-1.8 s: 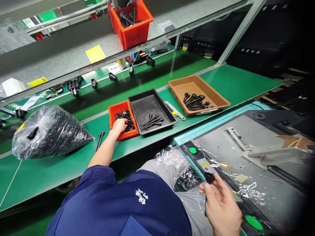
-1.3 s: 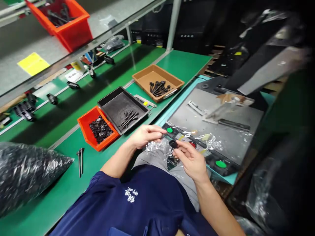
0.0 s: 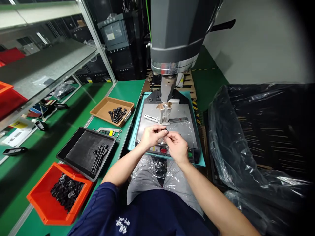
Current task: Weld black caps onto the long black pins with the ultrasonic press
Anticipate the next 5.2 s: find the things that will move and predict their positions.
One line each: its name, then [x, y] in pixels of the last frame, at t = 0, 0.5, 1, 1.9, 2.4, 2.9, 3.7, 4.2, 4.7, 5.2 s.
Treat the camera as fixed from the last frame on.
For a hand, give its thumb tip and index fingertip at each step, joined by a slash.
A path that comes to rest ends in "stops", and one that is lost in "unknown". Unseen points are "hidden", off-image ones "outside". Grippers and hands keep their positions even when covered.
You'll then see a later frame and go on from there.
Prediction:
long black pin: [165, 133] [167, 114] [166, 111] [164, 113] stops
small black cap: [166, 129] [168, 105] stops
clear plastic film sheet: [161, 162] [161, 162] [161, 162] [167, 149] [160, 126] [165, 125] stops
left hand: [167, 131]/[166, 128] [167, 107]/[166, 106] [167, 106]/[166, 106] [157, 137]/[156, 139] [147, 103]/[143, 105] [149, 102]/[147, 104] [140, 147]/[132, 139] [141, 145]/[134, 135] [139, 150]/[133, 141] [140, 150]/[134, 141]
right hand: [166, 136]/[167, 136] [180, 142]/[179, 141] [184, 147]/[181, 146] [186, 122]/[188, 123] [171, 89]/[175, 91] [188, 87]/[191, 89] [188, 158]/[200, 154] [189, 154]/[198, 152] [189, 159]/[198, 154] [190, 159]/[198, 154]

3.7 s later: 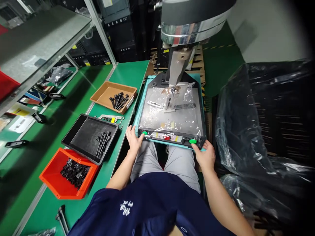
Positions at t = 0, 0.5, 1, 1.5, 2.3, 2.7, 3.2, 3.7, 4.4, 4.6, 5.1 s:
long black pin: [171, 98] [171, 98] [171, 98] [171, 98] [171, 98] [171, 98] [169, 98] [168, 98] [171, 118] [169, 120] [166, 123]
small black cap: [172, 89] [172, 89] [172, 89] [172, 89] [172, 89] [172, 89] [171, 89] [170, 87] [172, 103] [170, 107] [165, 110]
clear plastic film sheet: [170, 111] [170, 111] [170, 111] [170, 111] [169, 112] [174, 132] [169, 145] stops
left hand: [143, 134]/[135, 126] [144, 131]/[137, 122] [142, 137]/[135, 128] [143, 137]/[136, 127] [137, 135]/[130, 132] [134, 137]/[132, 134] [171, 92]/[170, 89] [173, 85]/[171, 84] [171, 106]/[168, 103] [169, 115]/[166, 107] [167, 117]/[166, 111]
right hand: [192, 144]/[204, 140] [193, 141]/[202, 138] [193, 145]/[202, 140] [194, 145]/[202, 140] [198, 135]/[198, 136] [203, 166]/[206, 167] [210, 178]/[216, 178] [213, 169]/[218, 166] [169, 121]/[165, 120] [167, 124]/[164, 125] [161, 128]/[164, 128]

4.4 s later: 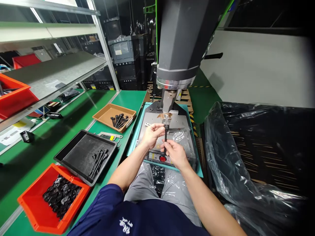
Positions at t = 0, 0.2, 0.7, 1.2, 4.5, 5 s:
long black pin: [166, 139] [164, 141] [161, 143] [158, 143] hidden hidden
small black cap: [166, 127] [165, 129] [162, 131] [158, 131] hidden hidden
left hand: [165, 128]/[163, 126] [164, 136]/[162, 129] [163, 137]/[162, 132] [157, 136]/[159, 133] [145, 178]/[147, 175] [75, 190]/[77, 186]
right hand: [164, 141]/[160, 141] [162, 144]/[160, 144] [158, 147]/[160, 148] [153, 148]/[158, 149] unknown

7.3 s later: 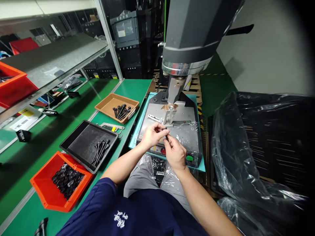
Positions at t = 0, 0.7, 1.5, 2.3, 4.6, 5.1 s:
long black pin: [167, 138] [170, 112] [170, 113] [168, 114] stops
small black cap: [166, 131] [170, 107] stops
clear plastic film sheet: [166, 157] [166, 157] [166, 157] [167, 150] [171, 122] [171, 122]
left hand: [169, 131]/[165, 129] [172, 106]/[171, 106] [171, 106]/[172, 107] [142, 142]/[139, 136] [143, 144]/[137, 140] [142, 146]/[138, 140]
right hand: [165, 139]/[165, 134] [184, 145]/[185, 139] [185, 148]/[186, 142] [198, 140]/[203, 137] unknown

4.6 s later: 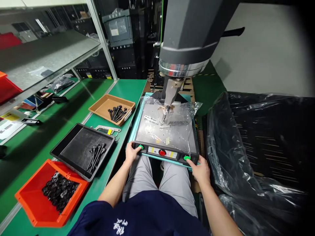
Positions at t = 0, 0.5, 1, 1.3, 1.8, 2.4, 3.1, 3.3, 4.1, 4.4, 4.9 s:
long black pin: [165, 115] [165, 115] [165, 115] [165, 115] [165, 115] [165, 115] [165, 115] [165, 115] [167, 114] [169, 120] [163, 140]
small black cap: [168, 107] [168, 107] [168, 107] [168, 107] [168, 107] [168, 107] [168, 107] [168, 107] [169, 107] [172, 110] [169, 125]
clear plastic film sheet: [168, 122] [168, 122] [168, 122] [168, 122] [167, 123] [172, 138] [169, 151] stops

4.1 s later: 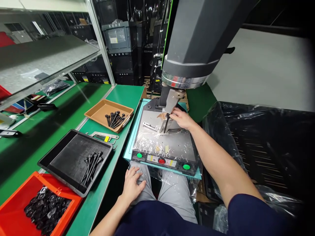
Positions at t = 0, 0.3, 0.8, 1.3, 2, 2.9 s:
long black pin: [166, 123] [169, 128] [165, 151] [155, 165] [151, 175] [128, 195]
small black cap: [168, 115] [171, 118] [170, 135] [158, 144] [155, 156] [131, 170]
left hand: [143, 181]/[143, 175] [147, 176]/[146, 170] [164, 144]/[163, 141] [159, 149]/[158, 151] [153, 160]/[154, 163] [130, 179]/[131, 178]
right hand: [168, 115]/[166, 115] [172, 118]/[169, 117] [172, 136]/[165, 132] [160, 148]/[155, 144] [156, 161]/[151, 157] [129, 174]/[125, 170]

